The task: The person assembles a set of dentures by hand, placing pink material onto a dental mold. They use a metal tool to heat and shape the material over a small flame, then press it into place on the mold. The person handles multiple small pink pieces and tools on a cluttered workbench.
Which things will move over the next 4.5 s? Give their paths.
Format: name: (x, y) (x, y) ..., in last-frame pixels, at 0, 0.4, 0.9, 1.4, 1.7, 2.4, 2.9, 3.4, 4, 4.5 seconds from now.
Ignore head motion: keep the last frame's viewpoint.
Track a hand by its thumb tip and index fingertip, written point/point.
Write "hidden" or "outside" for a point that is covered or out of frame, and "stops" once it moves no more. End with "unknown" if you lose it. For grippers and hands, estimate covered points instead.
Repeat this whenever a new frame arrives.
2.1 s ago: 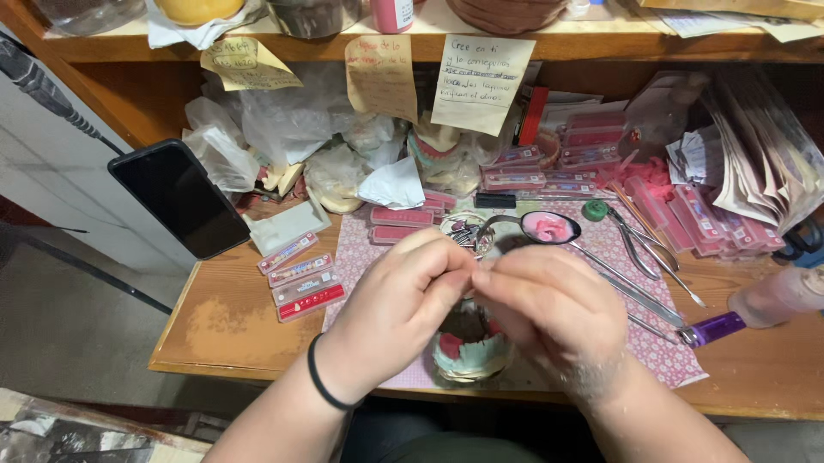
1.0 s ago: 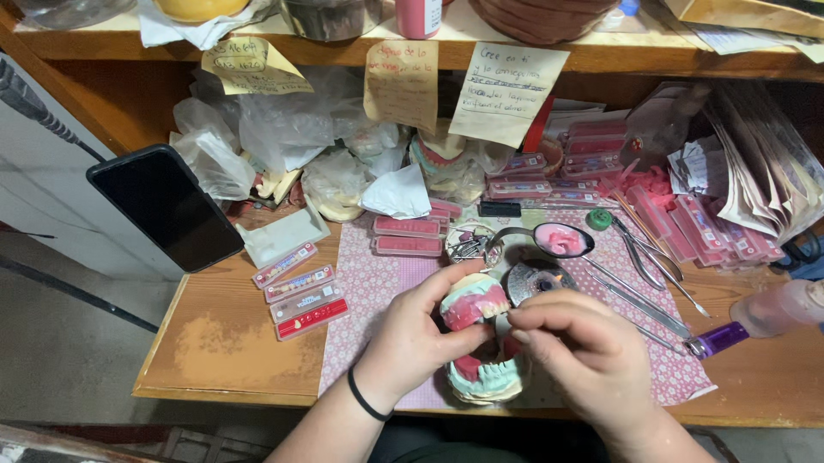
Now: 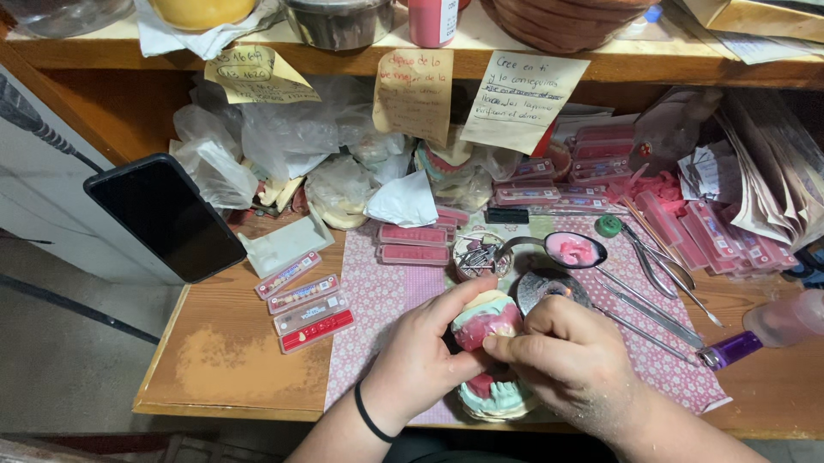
hinged dental mold with pink wax gums: (493, 356) (493, 356) (488, 358) (493, 364) (494, 363) (494, 363) (492, 364) (491, 363) (486, 372) (488, 375)
left hand: (495, 351)/(495, 282) (499, 353)/(495, 278) (498, 367)/(486, 288) (480, 365)/(481, 357) (481, 364)/(487, 358) (482, 364)/(488, 358) (480, 364)/(484, 360) (478, 369)/(473, 342) (457, 374)/(469, 330) (459, 375)/(470, 338)
right hand: (502, 349)/(490, 342) (519, 356)/(523, 302) (514, 351)/(505, 307) (510, 351)/(503, 311) (514, 354)/(505, 313) (512, 355)/(503, 313) (512, 356)/(503, 314) (513, 355)/(502, 312) (504, 439)/(508, 328) (503, 427)/(506, 336)

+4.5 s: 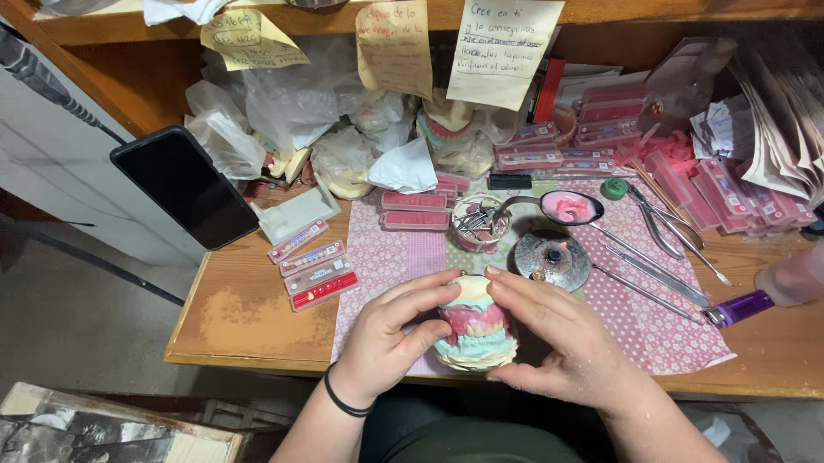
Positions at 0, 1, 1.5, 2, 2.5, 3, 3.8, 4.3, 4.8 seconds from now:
left hand: (447, 325)/(457, 290) (459, 321)/(464, 277) stops

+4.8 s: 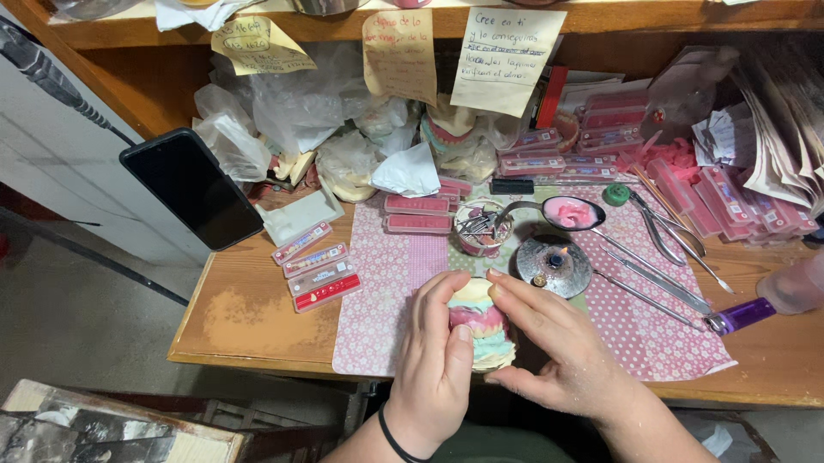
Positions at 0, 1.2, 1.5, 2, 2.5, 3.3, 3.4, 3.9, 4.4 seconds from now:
hinged dental mold with pink wax gums: (480, 325) (475, 326) (481, 328) (473, 314) (490, 305) (513, 312) stops
thin metal wax spatula: (645, 300) (645, 300) (645, 300) (642, 295) (691, 280) (638, 272) (657, 267) (649, 246) (646, 245)
left hand: (460, 326)/(464, 280) (450, 327)/(469, 275) (463, 324)/(476, 269) (465, 310)/(453, 244) (487, 294)/(468, 236) (513, 315)/(500, 248) (514, 315)/(492, 252) (514, 325)/(499, 256) (515, 325)/(497, 257)
right hand: (490, 378)/(494, 290) (501, 372)/(495, 283) (512, 369)/(526, 269) (651, 311)/(651, 310) (701, 288)/(668, 267) (636, 275)/(629, 268) (648, 272)/(644, 265) (667, 247)/(642, 245) (674, 249)/(644, 245)

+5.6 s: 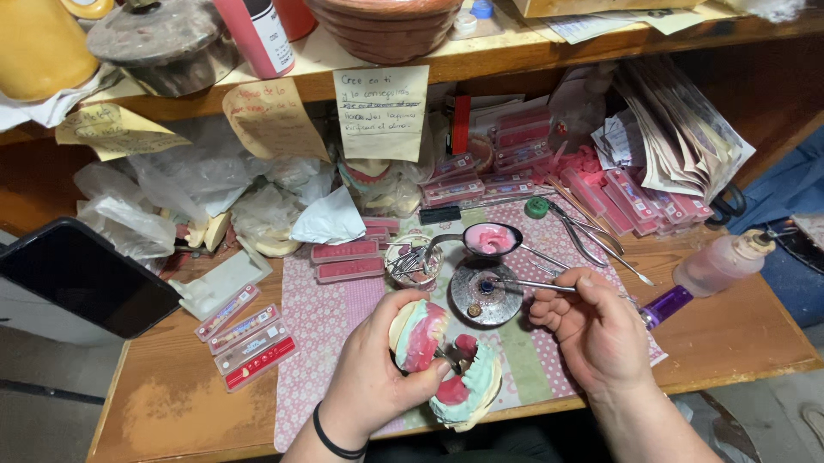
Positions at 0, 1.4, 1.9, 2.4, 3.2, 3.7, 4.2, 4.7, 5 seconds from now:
thin metal wax spatula: (560, 288) (525, 348) (581, 264) (569, 272) (564, 262) (566, 287) (539, 336) (529, 353) (542, 347)
left hand: (447, 367)/(426, 302) (447, 367)/(430, 302) (446, 361)/(426, 297) (447, 363)/(428, 299) (446, 361)/(426, 299) (453, 366)/(437, 298) stops
right hand: (581, 283)/(563, 282) (552, 354)/(528, 351) (598, 256)/(574, 256) (576, 276)/(559, 272) (593, 258)/(568, 258) (585, 281)/(567, 281) (554, 332)/(532, 332) (551, 358)/(521, 351) (554, 347)/(526, 341)

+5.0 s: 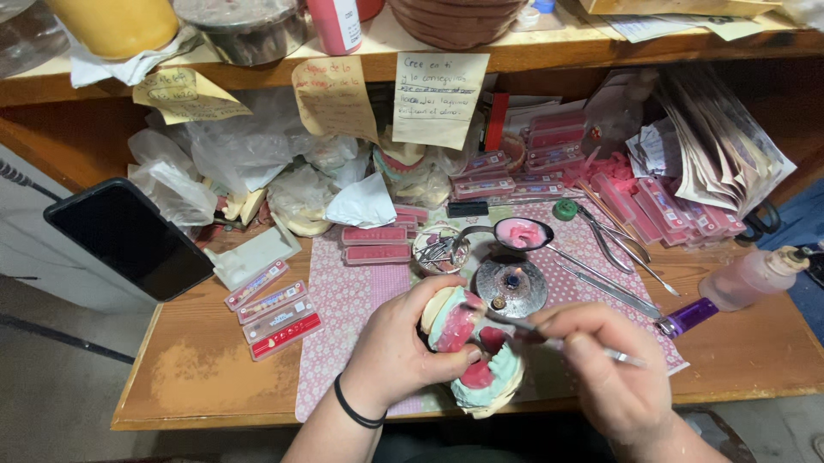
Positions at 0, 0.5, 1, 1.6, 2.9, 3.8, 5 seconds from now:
thin metal wax spatula: (563, 340) (603, 270) (599, 271) (599, 269) (583, 293) (554, 339) (566, 303)
right hand: (575, 340)/(546, 334) (616, 265)/(596, 267) (613, 273)/(591, 274) (619, 263)/(597, 263) (610, 287)/(587, 289) (572, 338)/(542, 337) (580, 291)/(556, 300)

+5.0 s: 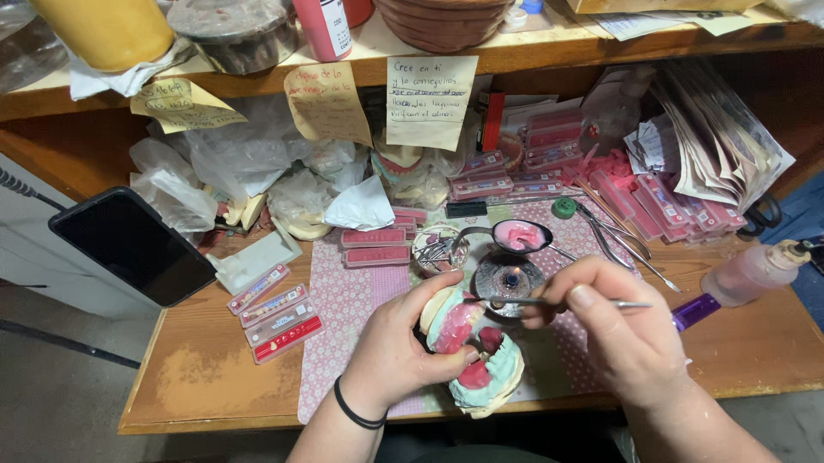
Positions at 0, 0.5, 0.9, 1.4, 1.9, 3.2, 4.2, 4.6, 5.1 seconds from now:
hinged dental mold with pink wax gums: (471, 350) (462, 347) (450, 340) (444, 336) (440, 336) (441, 352) (440, 356) (440, 355) (452, 345)
thin metal wax spatula: (558, 302) (586, 285) (611, 260) (625, 265) (601, 299) (596, 308) (593, 306) (598, 297) (579, 295)
left hand: (470, 355)/(462, 279) (454, 347)/(451, 274) (428, 340)/(442, 271) (426, 336)/(439, 269) (421, 333)/(439, 267) (412, 366)/(421, 312) (409, 366)/(432, 295) (418, 364)/(441, 300) (417, 320)/(430, 272)
right hand: (573, 290)/(550, 300) (596, 275)/(580, 278) (620, 257)/(607, 254) (633, 261)/(618, 255) (598, 307)/(594, 302) (455, 402)/(462, 310) (596, 300)/(612, 298) (620, 305)/(593, 294) (574, 294)/(560, 284)

